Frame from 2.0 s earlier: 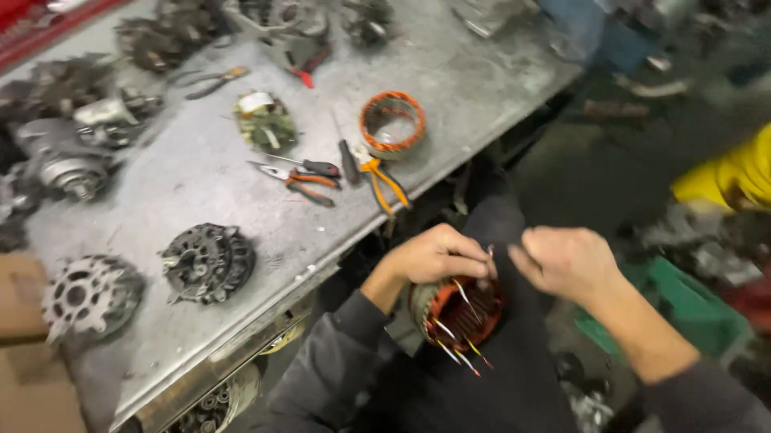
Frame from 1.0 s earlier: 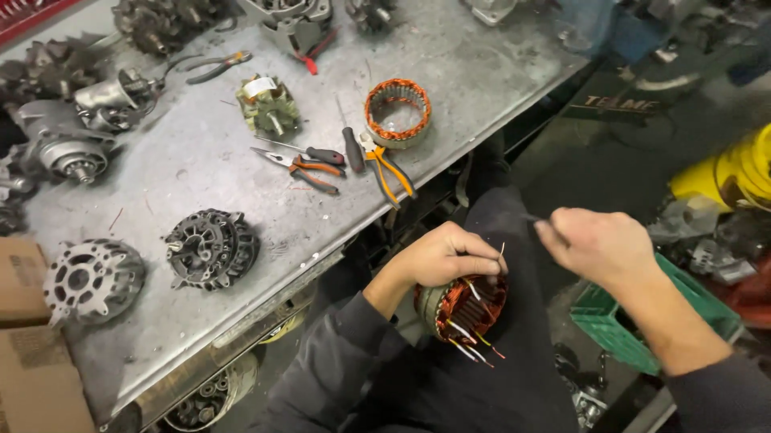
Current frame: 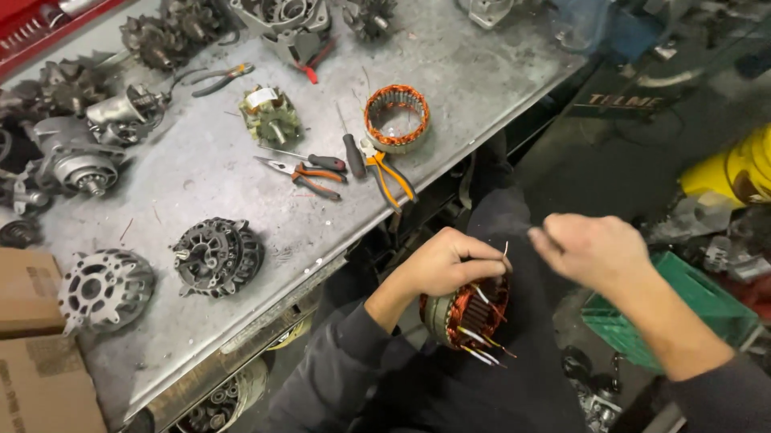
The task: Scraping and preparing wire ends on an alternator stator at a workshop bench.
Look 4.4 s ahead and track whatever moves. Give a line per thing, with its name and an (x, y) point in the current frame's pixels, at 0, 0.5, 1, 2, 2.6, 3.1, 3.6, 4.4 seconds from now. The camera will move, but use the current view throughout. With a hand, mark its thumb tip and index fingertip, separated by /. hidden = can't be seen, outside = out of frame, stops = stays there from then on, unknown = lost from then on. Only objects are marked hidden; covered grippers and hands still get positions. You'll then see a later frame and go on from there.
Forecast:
copper-wound stator with sleeved wire leads: (465, 309) (465, 321) (476, 336) (475, 340) (462, 314) (485, 324) (488, 338) (503, 348)
dark-handled scraping knife: (542, 236) (540, 242) (549, 246) (545, 252) (513, 263) (547, 305) (549, 309) (580, 292)
left hand: (499, 269)/(506, 267) (508, 277)/(513, 271) (517, 278)/(516, 273) (515, 285)/(515, 279) (490, 260)/(505, 240) (503, 255)/(514, 255) (505, 274)/(521, 270) (520, 286)/(532, 280)
right hand: (530, 233)/(562, 241) (538, 245)/(576, 256) (545, 253)/(580, 260) (545, 253)/(578, 265) (494, 289)/(486, 260) (519, 321)/(538, 294) (515, 333)/(542, 312) (575, 305)/(576, 289)

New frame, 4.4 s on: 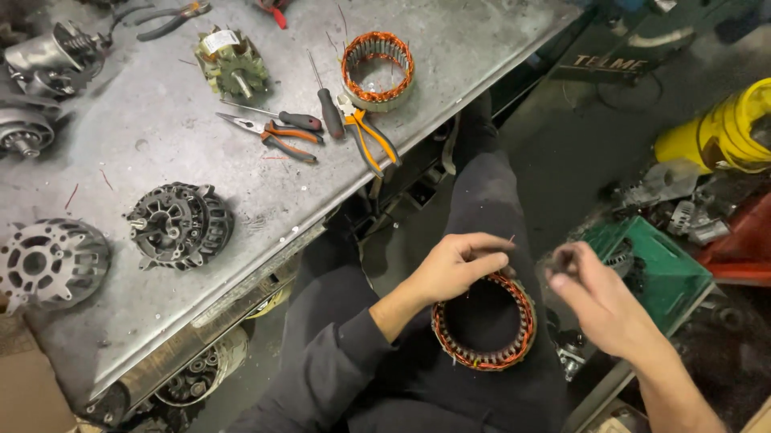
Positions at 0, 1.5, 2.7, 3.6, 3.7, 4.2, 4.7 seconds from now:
copper-wound stator with sleeved wire leads: (483, 320) (486, 324) (501, 343) (490, 331) (491, 332) (491, 329) (486, 322)
dark-handled scraping knife: (561, 263) hidden (559, 265) hidden hidden hidden (589, 239)
left hand: (502, 258)/(514, 252) (507, 261)/(514, 262) (520, 281)/(521, 274) (510, 269)/(520, 270) (513, 275)/(522, 276) (512, 271)/(521, 273) (508, 262)/(528, 250)
right hand: (556, 276)/(557, 260) (545, 240)/(574, 261) (551, 268)/(584, 287) (534, 253)/(568, 268) (550, 247)/(583, 266) (544, 252)/(579, 268) (589, 252)/(579, 235)

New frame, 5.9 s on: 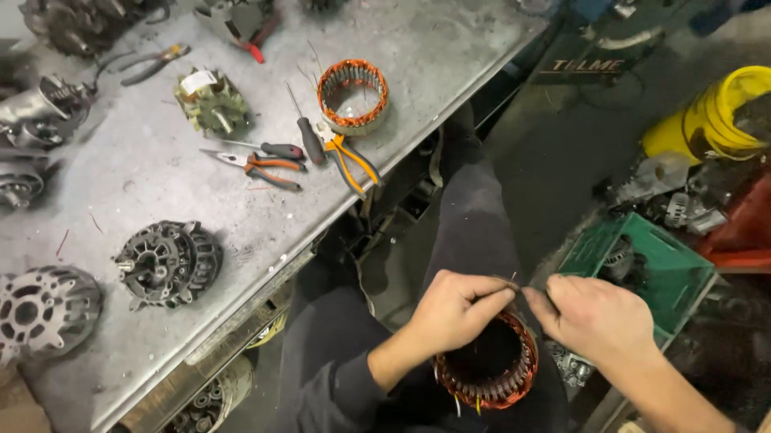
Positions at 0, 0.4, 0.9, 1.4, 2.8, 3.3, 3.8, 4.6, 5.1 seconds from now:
copper-wound stator with sleeved wire leads: (487, 361) (486, 366) (498, 375) (493, 367) (480, 354) (478, 356) (466, 350) (489, 338) (500, 319)
dark-handled scraping knife: (538, 293) (562, 262) (562, 279) (574, 271) hidden hidden (508, 324) (560, 338) (602, 349)
left hand: (508, 295)/(515, 286) (507, 296)/(510, 288) (518, 303)/(519, 299) (513, 297)/(514, 289) (495, 291)/(504, 291) (493, 296)/(502, 296) (481, 294)/(485, 282) (496, 270)/(498, 252) (510, 312)/(498, 284)
right hand: (526, 286)/(565, 302) (554, 263)/(595, 291) (547, 279)/(590, 302) (556, 265)/(595, 290) (526, 269)/(565, 284) (526, 252)/(564, 270) (529, 391)/(502, 352) (506, 355)/(514, 320) (553, 349)/(581, 297)

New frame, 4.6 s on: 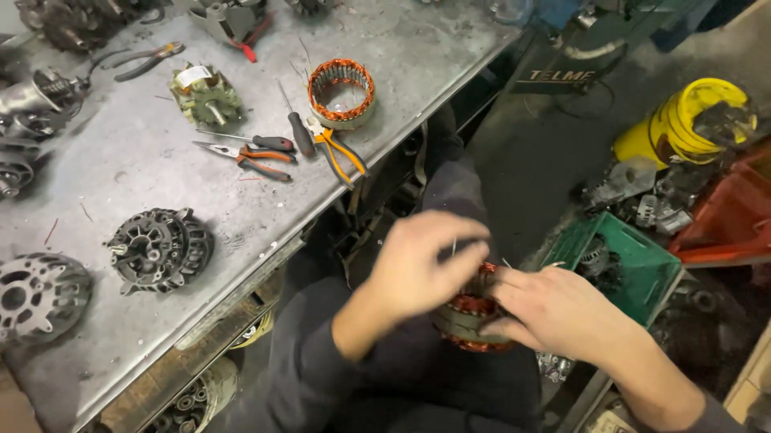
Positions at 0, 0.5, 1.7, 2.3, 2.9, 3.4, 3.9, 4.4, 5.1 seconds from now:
copper-wound stator with sleeved wire leads: (473, 316) (483, 297) (468, 301) (465, 311) (408, 296) (449, 295) (478, 304) (468, 323) (496, 264)
dark-handled scraping knife: (541, 316) (579, 324) (622, 299) (592, 284) (537, 260) (539, 284) (533, 274) (580, 253) (542, 265)
left hand: (478, 250)/(480, 233) (492, 290)/(481, 265) (541, 338)/(540, 272) (498, 299)/(522, 252) (407, 266)/(390, 283) (445, 237)/(453, 252) (487, 262)/(488, 254) (476, 294)/(472, 285) (526, 322)/(510, 301)
right hand: (491, 335)/(498, 301) (535, 326)/(559, 276) (606, 279)/(615, 284) (574, 262)/(581, 267) (523, 255)/(531, 253) (505, 318)/(524, 262) (525, 276)/(531, 269) (556, 244)/(571, 255) (525, 275)/(524, 252)

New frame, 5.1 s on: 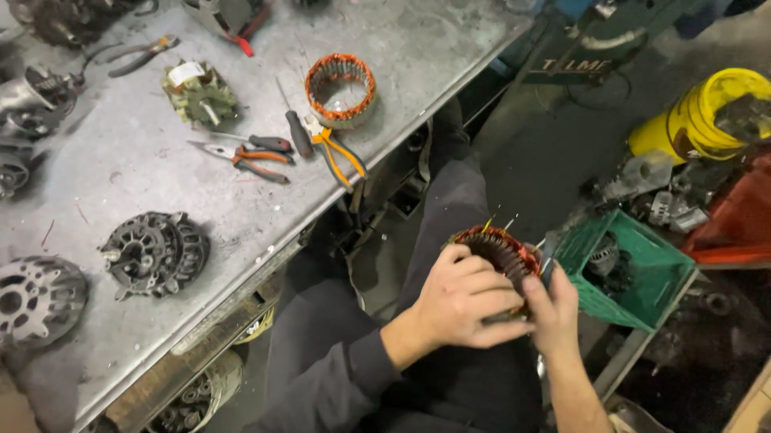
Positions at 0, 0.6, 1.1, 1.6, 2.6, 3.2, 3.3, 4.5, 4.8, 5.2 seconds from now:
copper-wound stator with sleeved wire leads: (499, 267) (497, 263) (504, 261) (503, 250) (498, 251) (498, 254) (494, 254) (500, 263) (506, 261) (517, 270)
dark-handled scraping knife: (547, 267) (556, 280) (544, 267) (560, 245) (546, 271) (557, 255) (557, 257) (573, 224) (591, 217) (567, 251)
left hand: (529, 331)/(513, 309) (498, 217)/(496, 201) (511, 243)/(504, 227) (491, 231)/(508, 215) (497, 305)/(503, 248) (511, 294)/(510, 235) (522, 280)/(512, 232) (528, 242)/(523, 241) (531, 247)/(533, 237) (531, 248)/(533, 240)
right hand: (529, 277)/(529, 253) (501, 304)/(539, 245) (481, 287)/(520, 238) (492, 283)/(540, 214) (503, 289)/(518, 247) (504, 284)/(521, 235) (501, 284)/(522, 236) (561, 226)/(600, 249) (578, 218)/(618, 242) (565, 236)/(604, 259)

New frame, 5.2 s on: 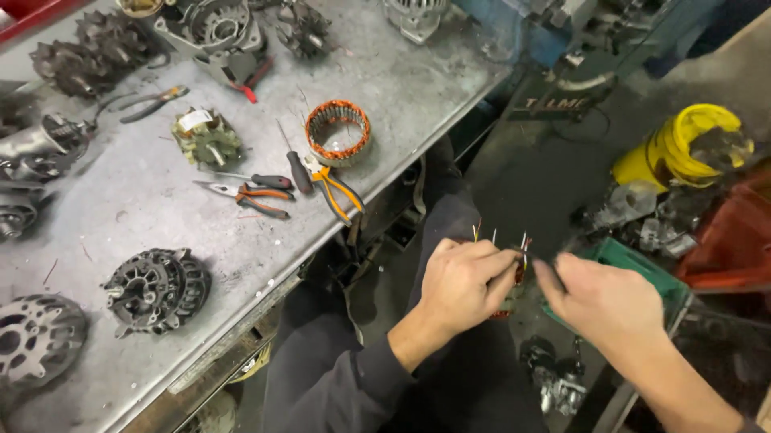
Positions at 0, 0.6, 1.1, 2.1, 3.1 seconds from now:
copper-wound stator with sleeved wire leads: (501, 287) (505, 282) (500, 281) (500, 285) (470, 261)
dark-handled scraping knife: (548, 267) (559, 245) (551, 258) (540, 266) (560, 248)
left hand: (513, 265)/(514, 257) (508, 264)/(511, 253) (508, 263)/(510, 252) (513, 260)/(517, 238) (514, 259)/(502, 264)
right hand: (545, 253)/(583, 273) (546, 243)/(581, 265) (535, 255)/(572, 276) (510, 300)/(530, 260) (546, 239)/(572, 263)

